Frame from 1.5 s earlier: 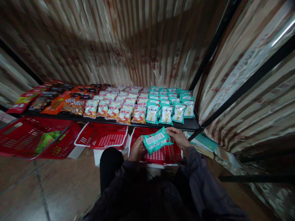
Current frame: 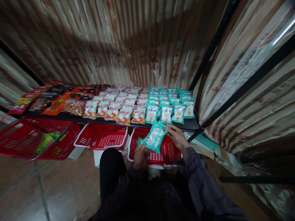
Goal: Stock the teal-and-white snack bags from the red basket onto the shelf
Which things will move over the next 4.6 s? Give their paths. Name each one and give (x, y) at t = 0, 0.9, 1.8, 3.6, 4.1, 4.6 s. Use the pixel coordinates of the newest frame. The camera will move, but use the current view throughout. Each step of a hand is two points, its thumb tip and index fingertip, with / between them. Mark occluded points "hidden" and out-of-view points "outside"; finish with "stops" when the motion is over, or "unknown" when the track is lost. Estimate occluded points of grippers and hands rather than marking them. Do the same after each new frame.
left hand: (146, 141)/(147, 141) (158, 144)/(157, 142) (153, 138)/(154, 138) (150, 133)/(148, 131) (151, 126)/(149, 132) (152, 125)/(151, 130)
right hand: (166, 128)/(166, 127) (164, 125)/(164, 125) (160, 138)/(158, 136) (160, 143)/(158, 138) (160, 147)/(158, 141) (163, 145)/(160, 140)

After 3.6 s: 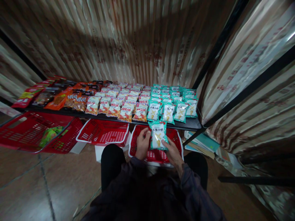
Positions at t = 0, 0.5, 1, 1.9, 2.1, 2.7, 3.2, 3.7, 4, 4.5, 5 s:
teal-and-white snack bag: (159, 135) (157, 138) (160, 138) (163, 134) (163, 134) (166, 134) (170, 132) (174, 134) (174, 134) (182, 127) (192, 116)
left hand: (151, 131)/(149, 129) (152, 124)/(150, 129) (154, 122)/(152, 128) (162, 138)/(159, 134) (162, 138)/(159, 134) (164, 139)/(160, 134) (167, 139)/(164, 131) (170, 141)/(168, 132) (170, 142)/(170, 133) (180, 134)/(176, 126) (188, 122)/(183, 114)
right hand: (161, 140)/(159, 135) (161, 144)/(159, 139) (164, 143)/(161, 138) (167, 138)/(165, 135) (167, 140)/(165, 136) (170, 140)/(167, 135) (175, 139)/(173, 133) (178, 140)/(176, 135) (178, 141)/(176, 136) (186, 133)/(185, 129) (195, 122)/(201, 116)

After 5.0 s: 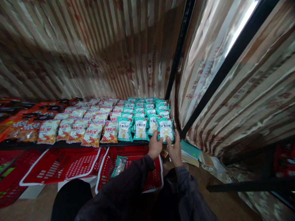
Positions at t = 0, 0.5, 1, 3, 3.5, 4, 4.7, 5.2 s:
teal-and-white snack bag: (166, 131) (166, 129) (164, 127) hidden hidden (168, 123) stops

